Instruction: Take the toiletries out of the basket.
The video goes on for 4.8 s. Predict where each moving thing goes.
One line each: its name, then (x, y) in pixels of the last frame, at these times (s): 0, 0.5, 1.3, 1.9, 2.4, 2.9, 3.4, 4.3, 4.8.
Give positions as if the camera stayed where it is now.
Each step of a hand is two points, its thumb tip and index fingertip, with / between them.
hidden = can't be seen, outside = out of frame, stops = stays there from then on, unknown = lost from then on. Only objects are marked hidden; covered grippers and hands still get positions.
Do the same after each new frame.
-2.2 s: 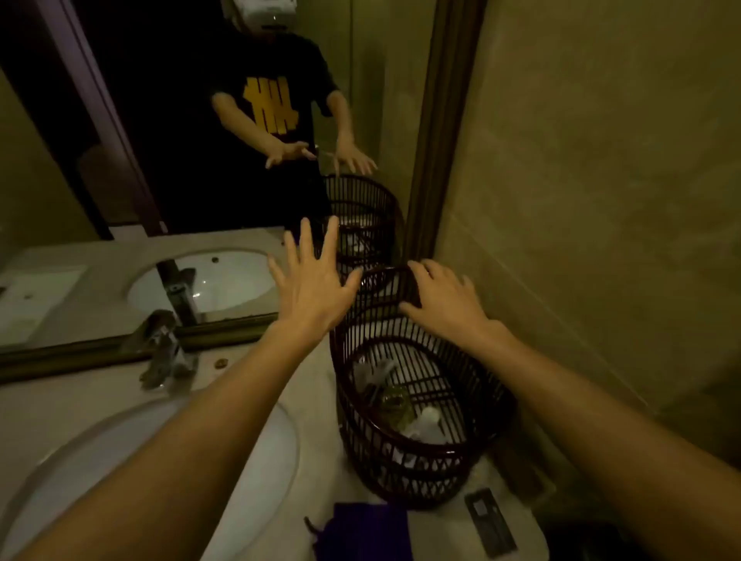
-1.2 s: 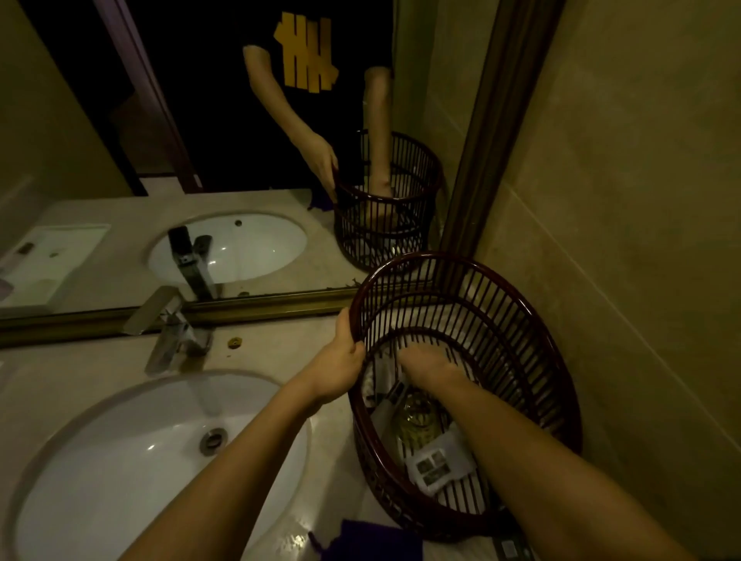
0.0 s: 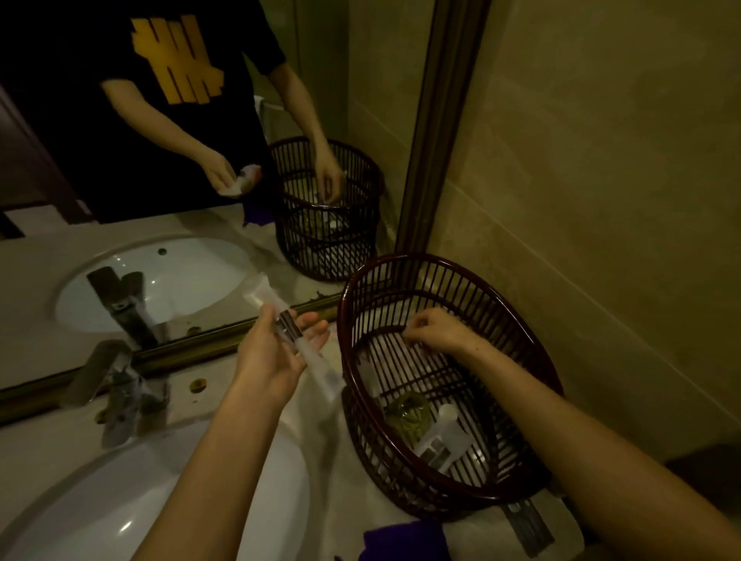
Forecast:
long white toothbrush packet: (296, 338) (295, 332) (339, 329) hidden hidden hidden hidden hidden hidden
long white comb packet: (368, 375) (369, 355) (372, 305) (326, 346) (314, 355) (333, 347) (353, 389) (310, 389) (315, 387)
small square white sachet: (442, 446) (442, 446) (442, 446) (442, 446) (440, 450) (434, 330) (350, 340) (303, 372) (309, 369)
small round white soap: (448, 412) (448, 412) (448, 412) (448, 412) (448, 412) (448, 412) (448, 412) (437, 373) (431, 350)
left hand: (270, 305)/(299, 313) (283, 314)/(303, 311) (335, 289)/(381, 304) (336, 295)/(359, 304) (322, 301)/(346, 309) (342, 293)/(372, 304) (328, 283)/(379, 293) (310, 356)/(332, 327) (311, 343)/(321, 331)
right hand: (405, 332)/(407, 344) (367, 382)/(372, 374) (376, 259)/(375, 242) (439, 359)/(441, 359) (450, 433)/(451, 431) (447, 315)/(434, 290) (352, 306)/(333, 260) (450, 418)/(443, 408) (432, 347)/(433, 352)

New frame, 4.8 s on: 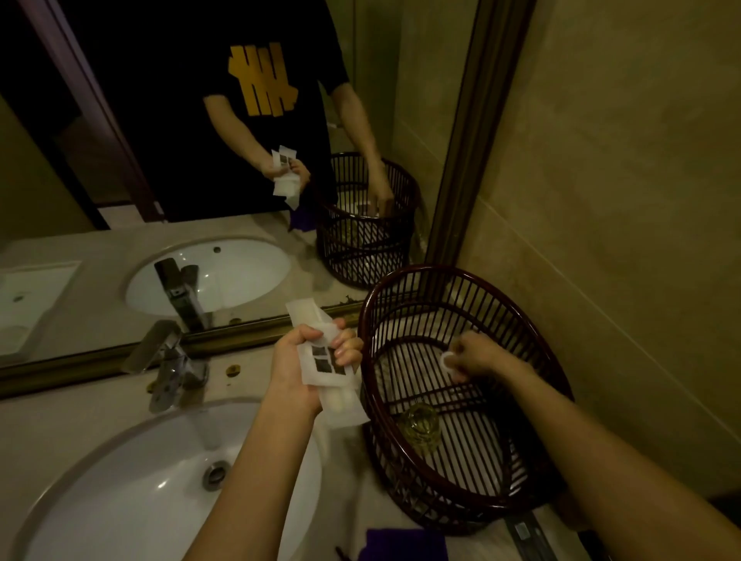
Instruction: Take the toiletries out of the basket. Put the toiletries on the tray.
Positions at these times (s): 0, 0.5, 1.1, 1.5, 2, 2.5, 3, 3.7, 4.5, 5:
long white comb packet: (329, 376) (355, 367) (332, 379) (289, 391) (302, 379) (311, 406) outside outside outside outside
small square white sachet: (324, 357) (345, 355) (323, 363) (272, 380) (283, 369) (296, 406) outside outside outside outside
small round white soap: (448, 361) (331, 336) (309, 357) (255, 370) (269, 356) (276, 390) outside outside outside outside
yellow glass cup: (419, 427) (419, 427) (419, 427) (406, 416) (417, 393) (430, 316) (176, 413) outside outside outside
left hand: (329, 336)/(339, 326) (317, 292)/(368, 294) (309, 304)/(326, 324) (269, 322)/(277, 338) (289, 310)/(297, 325) (293, 322)/(301, 344) outside outside outside outside
right hand: (450, 358)/(450, 363) (334, 337)/(331, 330) (414, 412)/(416, 367) (404, 441)/(400, 405) (416, 397)/(423, 362) (454, 326)/(429, 302) (198, 384)/(147, 392) outside outside outside

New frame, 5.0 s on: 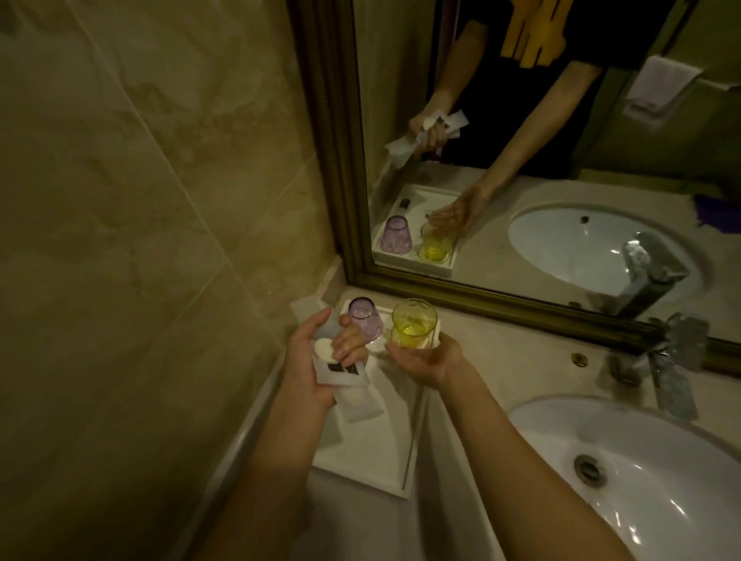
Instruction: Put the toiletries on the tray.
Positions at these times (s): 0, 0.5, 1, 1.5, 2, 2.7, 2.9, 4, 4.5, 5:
long white toothbrush packet: hidden hidden hidden hidden hidden hidden hidden (400, 405) (380, 422) (365, 416)
long white comb packet: (351, 387) (341, 320) (345, 364) (337, 367) (348, 366) (340, 374) (332, 374) (331, 394) (345, 406) (345, 400)
small square white sachet: (340, 365) (358, 353) (351, 374) (345, 365) (351, 352) (404, 383) (404, 399) stops
small round white soap: (325, 349) (349, 361) (371, 372) (393, 383) (385, 469) (383, 471) (383, 471) (383, 471) hidden hidden
left hand: (335, 311)/(344, 323) (377, 336)/(381, 329) (369, 350)/(379, 344) (345, 339)/(340, 339) (341, 333)/(355, 326) (343, 362)/(356, 354) (336, 367)/(348, 354) (339, 399)/(349, 377) (329, 409)/(338, 398) (340, 431)/(346, 406)
right hand: (429, 332)/(402, 338) (352, 360)/(364, 343) (347, 356)/(360, 365) (409, 384)/(403, 396) (402, 448)/(406, 449) (413, 392)/(416, 406) (416, 411)/(417, 416) (404, 427)/(405, 440) (385, 451)/(383, 454) (383, 447)/(375, 425)

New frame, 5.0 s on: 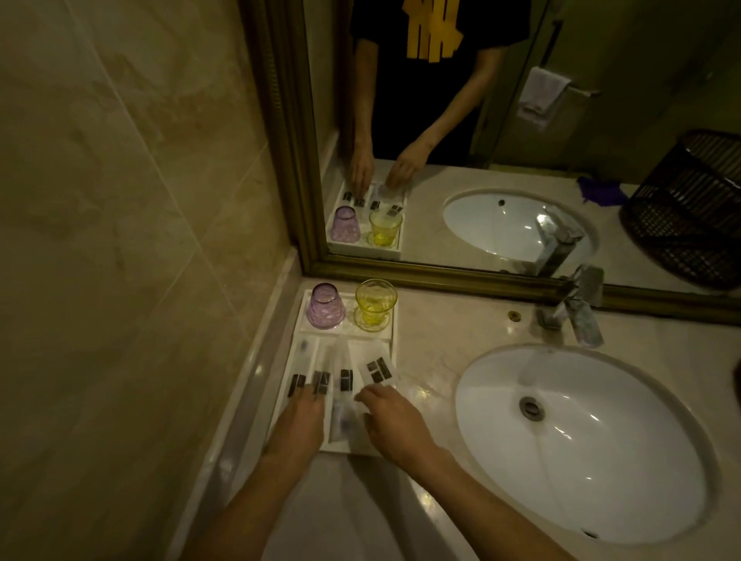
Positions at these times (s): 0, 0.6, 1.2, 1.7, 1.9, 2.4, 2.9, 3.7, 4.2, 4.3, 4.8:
left hand: (320, 412)/(323, 388) (337, 436)/(353, 412) (331, 446)/(338, 433) (332, 453)/(348, 423) (335, 446)/(347, 423) (360, 415)/(372, 380) (368, 408)/(379, 372) (342, 426)/(352, 409) (342, 423)/(347, 388) (346, 415)/(347, 375) (357, 301)/(351, 304)
right hand: (366, 415)/(355, 397) (369, 388)/(356, 367) (360, 389)/(341, 368) (359, 382)/(351, 368) (365, 377)/(352, 354) (401, 390)/(385, 366) (397, 378)/(381, 359) (369, 441)/(357, 433) (387, 402)/(368, 383) (392, 359)/(381, 333) (417, 304)/(411, 314)

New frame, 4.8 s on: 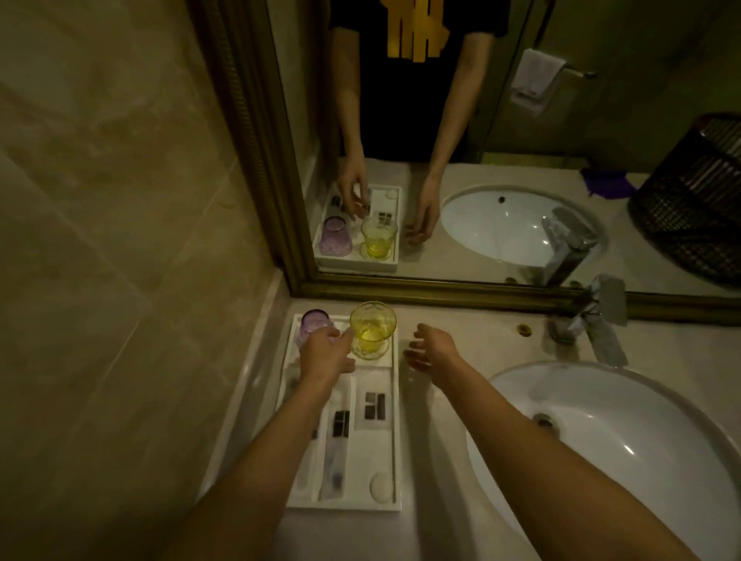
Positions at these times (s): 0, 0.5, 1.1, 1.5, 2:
left hand: (351, 331)/(344, 333) (347, 336)/(352, 319) (338, 436)/(332, 389) (348, 448)/(347, 405) (343, 449)/(341, 405)
right hand: (419, 328)/(412, 338) (406, 325)/(394, 347) (367, 339)/(375, 300) (367, 348)/(367, 308) (380, 338)/(402, 293)

